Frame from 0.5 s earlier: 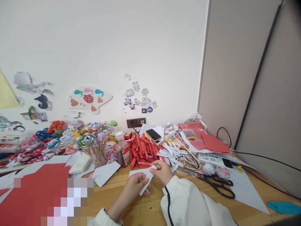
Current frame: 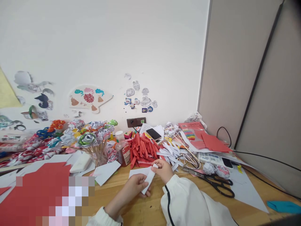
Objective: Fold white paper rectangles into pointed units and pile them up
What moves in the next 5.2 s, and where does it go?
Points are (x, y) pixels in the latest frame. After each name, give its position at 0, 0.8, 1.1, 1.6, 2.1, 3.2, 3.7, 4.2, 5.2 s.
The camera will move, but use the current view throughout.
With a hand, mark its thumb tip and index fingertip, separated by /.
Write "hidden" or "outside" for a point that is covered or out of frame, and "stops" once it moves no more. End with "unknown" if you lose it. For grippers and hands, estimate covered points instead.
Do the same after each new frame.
white paper rectangle folded into a pointed unit: (149, 179) (150, 175) (150, 174) (149, 175) (149, 172) (147, 183) (147, 185) (147, 174) (144, 186)
left hand: (151, 182)/(150, 185) (151, 185)/(152, 175) (150, 181)/(150, 177) (151, 182)/(147, 184) (152, 182)/(148, 183) (148, 173)/(154, 177) (152, 178)/(156, 180) (149, 173)/(148, 178) (145, 171)/(145, 174)
right hand: (152, 168)/(153, 165) (155, 164)/(155, 161) (156, 163)/(157, 160) (152, 165)/(153, 162) (148, 173)/(151, 174) (150, 167)/(153, 174) (151, 166)/(149, 170) (150, 166)/(151, 170) (149, 174)/(145, 170)

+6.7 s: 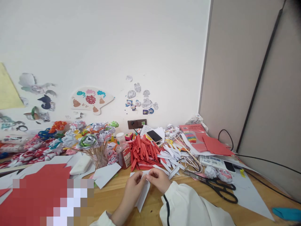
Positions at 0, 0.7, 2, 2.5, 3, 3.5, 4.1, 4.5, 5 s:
white paper rectangle folded into a pointed unit: (143, 192) (142, 188) (145, 186) (144, 189) (143, 189) (148, 190) (149, 194) stops
left hand: (147, 175)/(146, 179) (148, 175)/(145, 176) (148, 175)/(149, 176) (149, 175)/(149, 177) (148, 176)/(148, 178) (144, 170)/(148, 178) (149, 178)/(148, 183) (149, 177)/(147, 184) (151, 178)/(149, 185)

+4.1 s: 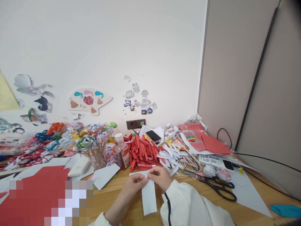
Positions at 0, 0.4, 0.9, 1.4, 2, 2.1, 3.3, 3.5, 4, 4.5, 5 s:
white paper rectangle folded into a pointed unit: (149, 195) (149, 195) (149, 195) (149, 195) (145, 179) (144, 177) (145, 182) (144, 183) (143, 182) (145, 183) (145, 185)
left hand: (148, 179)/(147, 183) (148, 178)/(147, 184) (150, 179)/(148, 185) (149, 178)/(147, 184) (141, 171)/(139, 173) (141, 170)/(138, 172) (148, 176)/(148, 179) (148, 175)/(147, 178) (146, 174)/(144, 180) (147, 176)/(147, 181) (147, 177)/(145, 183)
right hand: (149, 175)/(148, 177) (148, 175)/(148, 177) (149, 175)/(149, 178) (149, 175)/(148, 177) (148, 178)/(148, 175) (148, 177)/(148, 174) (150, 169)/(146, 177) (150, 169)/(146, 176) (148, 175)/(145, 176) (147, 176)/(150, 174) (147, 174)/(151, 177)

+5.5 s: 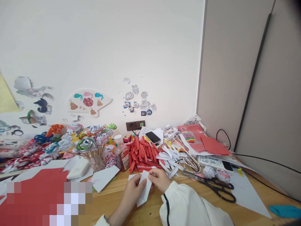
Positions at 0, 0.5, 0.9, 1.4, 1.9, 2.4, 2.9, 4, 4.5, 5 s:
white paper rectangle folded into a pointed unit: (145, 188) (149, 192) (153, 192) (153, 190) (152, 188) (153, 188) (151, 189) (147, 175) (146, 176) (147, 179)
left hand: (148, 179)/(147, 183) (146, 175)/(150, 178) (145, 174)/(149, 183) (148, 177)/(150, 182) (145, 174)/(148, 180) (147, 177)/(148, 182) (146, 177)/(146, 183) (143, 174)/(142, 173) (140, 173)/(140, 171) (142, 173)/(141, 175)
right hand: (147, 176)/(147, 176) (148, 176)/(145, 175) (148, 179)/(146, 176) (148, 179)/(147, 176) (149, 176)/(149, 177) (150, 175)/(149, 176) (148, 176)/(149, 177) (152, 172)/(150, 172) (153, 172)/(149, 169) (153, 173)/(149, 173)

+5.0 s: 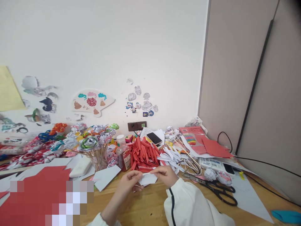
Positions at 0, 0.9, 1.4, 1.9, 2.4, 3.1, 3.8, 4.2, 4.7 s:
white paper rectangle folded into a pointed unit: (148, 179) (149, 181) (150, 183) (148, 190) (143, 175) (148, 174) (147, 178) stops
left hand: (144, 173)/(143, 175) (148, 177)/(144, 182) (148, 182)/(144, 186) (150, 188)/(148, 192) (145, 175)/(143, 173) (143, 173)/(142, 172) (143, 172)/(141, 177) (146, 176)/(145, 180) (146, 176)/(144, 180)
right hand: (154, 174)/(150, 173) (152, 178)/(150, 179) (155, 178)/(151, 175) (152, 181)/(149, 176) (149, 177)/(150, 175) (153, 171)/(152, 169) (154, 171)/(151, 172) (151, 175)/(151, 178) (151, 176)/(151, 176)

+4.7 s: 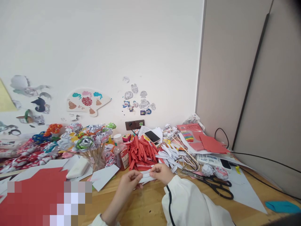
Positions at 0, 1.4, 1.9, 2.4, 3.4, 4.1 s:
left hand: (145, 174)/(142, 178) (144, 176)/(143, 176) (144, 176)/(143, 178) (143, 175)/(139, 174) (145, 178)/(144, 178) (136, 168)/(135, 167)
right hand: (149, 174)/(150, 174) (149, 176)/(148, 173) (149, 174)/(150, 175) (150, 173)/(150, 172) (144, 182)/(147, 185) (151, 170)/(152, 176)

